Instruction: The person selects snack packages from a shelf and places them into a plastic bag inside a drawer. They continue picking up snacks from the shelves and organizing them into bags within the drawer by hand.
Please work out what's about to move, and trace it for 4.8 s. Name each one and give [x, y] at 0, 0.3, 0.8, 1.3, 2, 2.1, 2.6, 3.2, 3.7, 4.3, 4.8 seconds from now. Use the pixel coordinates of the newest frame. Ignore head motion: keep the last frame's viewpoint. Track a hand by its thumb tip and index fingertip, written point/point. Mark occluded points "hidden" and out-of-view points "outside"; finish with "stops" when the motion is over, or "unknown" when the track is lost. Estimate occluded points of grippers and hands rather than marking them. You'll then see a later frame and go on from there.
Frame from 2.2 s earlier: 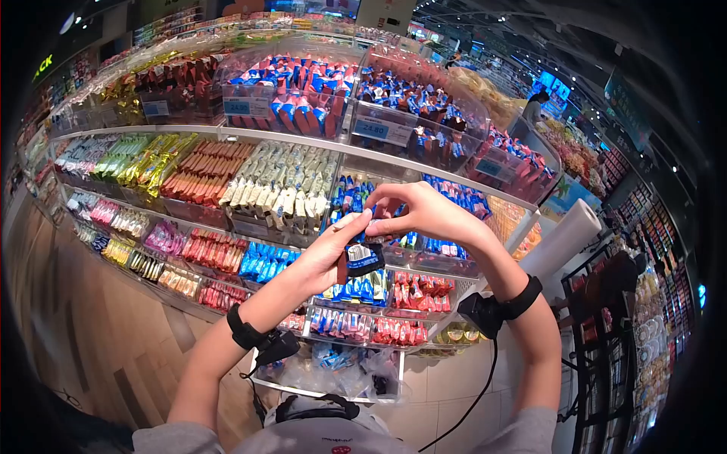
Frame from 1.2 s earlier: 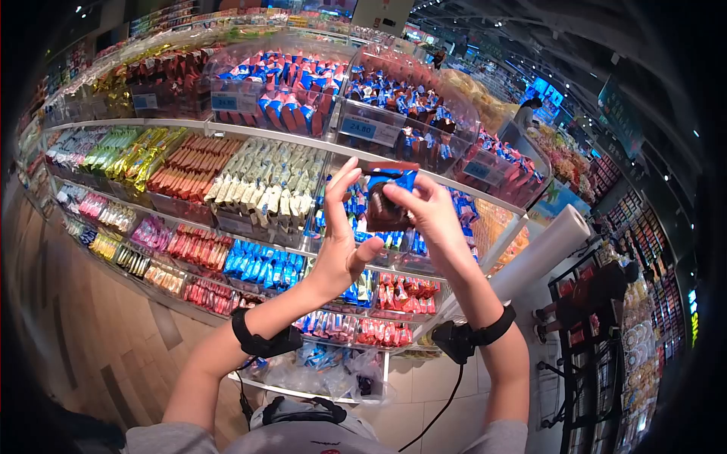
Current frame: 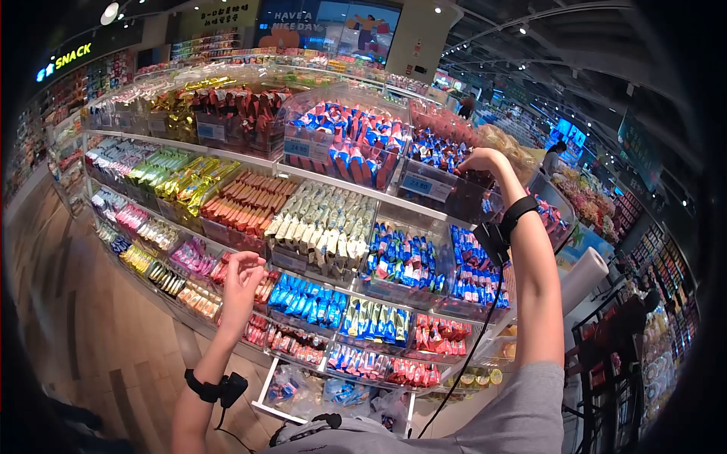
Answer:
clear plastic bag of dark snacks: [390, 413] [390, 413] [390, 413] [390, 413] [390, 413] [390, 413] [390, 413] [390, 413] [396, 428] stops
left hand: [261, 270]/[257, 256] [269, 267]/[267, 256] [276, 279]/[276, 275] [295, 286]/[295, 284] [328, 275]/[329, 274] [326, 264]/[328, 264] [385, 338]/[382, 336] [385, 402]/[384, 402] [393, 428]/[392, 427] [386, 425]/[384, 424] [388, 423]/[385, 423]
right hand: [457, 170]/[465, 180] [455, 170]/[467, 179] [458, 154]/[470, 169] [460, 167]/[469, 183] [493, 249]/[500, 231] [503, 265]/[511, 247] [499, 339]/[501, 329] [457, 409]/[457, 407] [416, 434]/[421, 436] stops

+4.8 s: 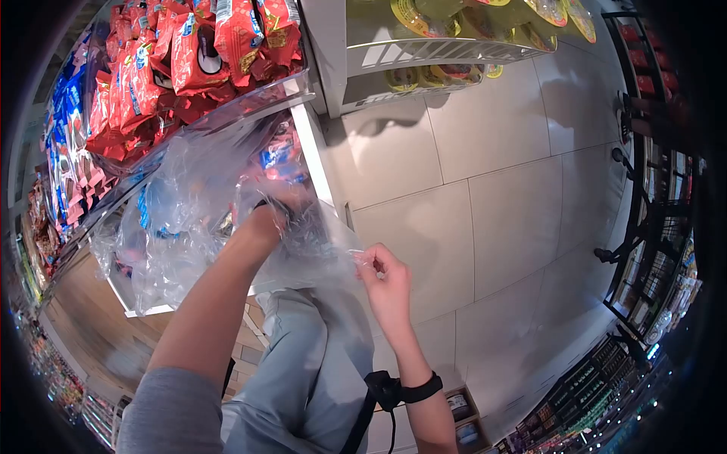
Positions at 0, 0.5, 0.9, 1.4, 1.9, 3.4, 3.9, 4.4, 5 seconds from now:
clear plastic bag of dark snacks: [307, 238] [310, 234] [309, 239] [309, 237] [305, 254] [264, 231] stops
left hand: [303, 209]/[301, 205] [314, 195]/[312, 190] [303, 204]/[302, 197] [305, 200]/[305, 189] [292, 235]/[299, 217] unknown
right hand: [360, 262]/[364, 266] [360, 250]/[360, 252] [358, 248]/[362, 254] [355, 237]/[359, 245] [356, 254]/[359, 265] unknown

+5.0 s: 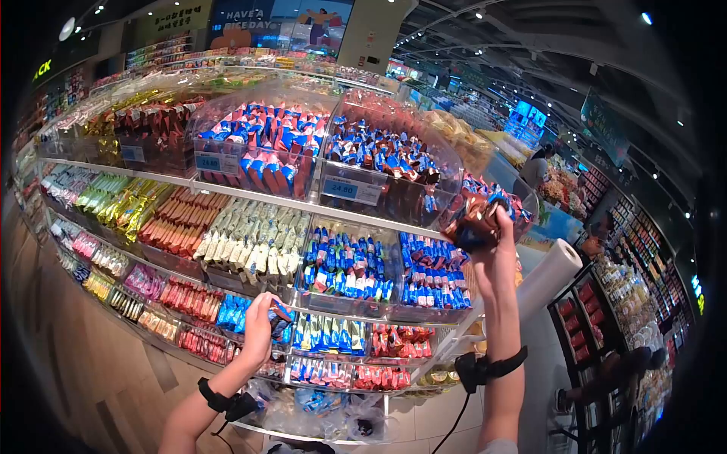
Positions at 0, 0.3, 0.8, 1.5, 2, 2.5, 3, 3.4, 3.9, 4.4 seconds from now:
blue and brown snack packs: [471, 221] [441, 143] [432, 154] [446, 140] [429, 149] [424, 157] [355, 192] [308, 264] [257, 279] [253, 284]
blue and brown snack pack: [278, 319] [225, 319] [224, 328] [231, 333] [236, 339] [237, 342] [251, 298] [287, 300] [246, 310] [244, 315]
left hand: [265, 295]/[278, 306] [212, 299]/[224, 310] [213, 307]/[223, 318] [223, 312]/[228, 323] [227, 316]/[232, 327] [227, 318]/[236, 326] [253, 262]/[268, 268] [299, 268]/[306, 263] [252, 281]/[258, 275] [248, 286]/[254, 280]
right hand: [501, 208]/[484, 204] [434, 134]/[445, 134] [419, 152]/[432, 140] [441, 125]/[454, 128] [424, 139]/[436, 130] [419, 151]/[435, 141] [352, 172]/[358, 171] [406, 163]/[415, 157] [421, 165]/[432, 153] [418, 164]/[436, 151]

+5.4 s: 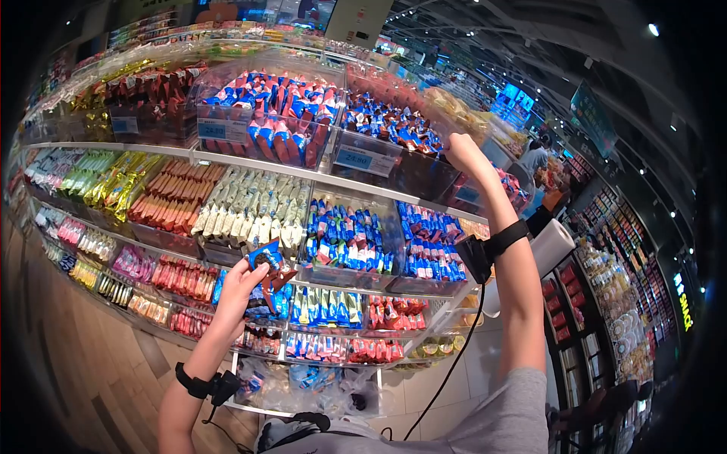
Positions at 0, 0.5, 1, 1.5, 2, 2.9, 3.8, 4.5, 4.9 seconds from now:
blue and brown snack packs: [269, 263] [361, 261] [407, 236] [401, 260] hidden hidden hidden hidden hidden
blue and brown snack pack: [261, 297] [327, 295] [373, 242] [389, 252] [417, 245] [456, 140] [458, 146] hidden hidden
left hand: [266, 267]/[271, 261] [354, 270]/[353, 255] [361, 204]/[370, 219] [397, 217]/[397, 207] [402, 139]/[399, 121] [388, 151]/[383, 127] [449, 155]/[447, 129] [403, 295]/[411, 286] [397, 368]/[402, 366]
right hand: [447, 150]/[448, 147] [371, 267]/[369, 238] [405, 234]/[411, 226] [399, 223]/[381, 232] [428, 239]/[417, 231] [449, 138]/[465, 130] [462, 154]/[469, 139] [569, 360]/[577, 364] [515, 375]/[520, 365]

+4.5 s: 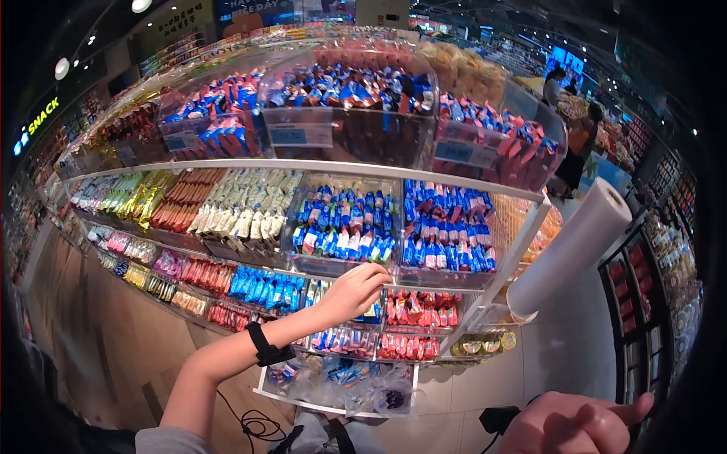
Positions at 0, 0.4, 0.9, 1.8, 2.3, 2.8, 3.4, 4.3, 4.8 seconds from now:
clear plastic bag of dark snacks: [390, 395] [390, 395] [399, 403] [394, 410] [393, 410] [394, 410] [391, 411] [396, 406] [392, 397]
bunch of blue and brown snack packs: hidden hidden hidden hidden hidden hidden hidden [386, 401] [372, 386]
left hand: [379, 291]/[387, 281] [404, 373]/[410, 371] [389, 403]/[389, 401] [399, 398]/[399, 396] [399, 397]/[400, 393] [398, 397]/[399, 393] [399, 398]/[400, 393] [394, 402]/[393, 391] [377, 377]/[373, 382]
right hand: outside [516, 419]/[524, 409] [424, 411]/[427, 413] [425, 411]/[426, 413] [426, 410]/[425, 414] [426, 409]/[425, 413] [425, 410]/[425, 414] [415, 409]/[416, 412] [403, 383]/[400, 385]

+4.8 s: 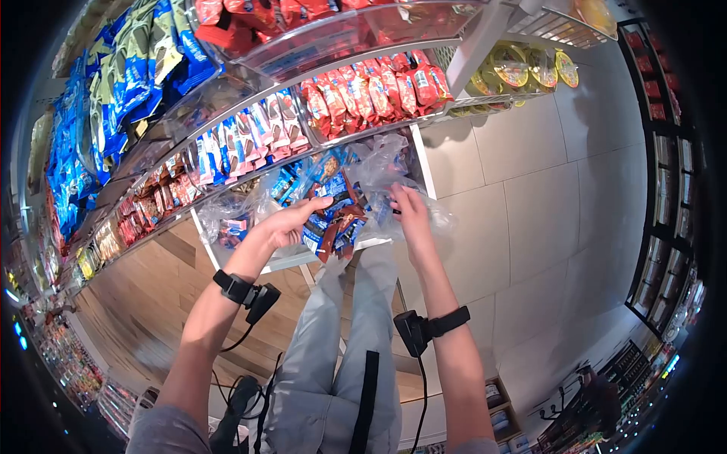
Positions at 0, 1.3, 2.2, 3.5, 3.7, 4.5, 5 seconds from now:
bunch of blue and brown snack packs: [333, 220] hidden [40, 353] [33, 331] hidden hidden hidden

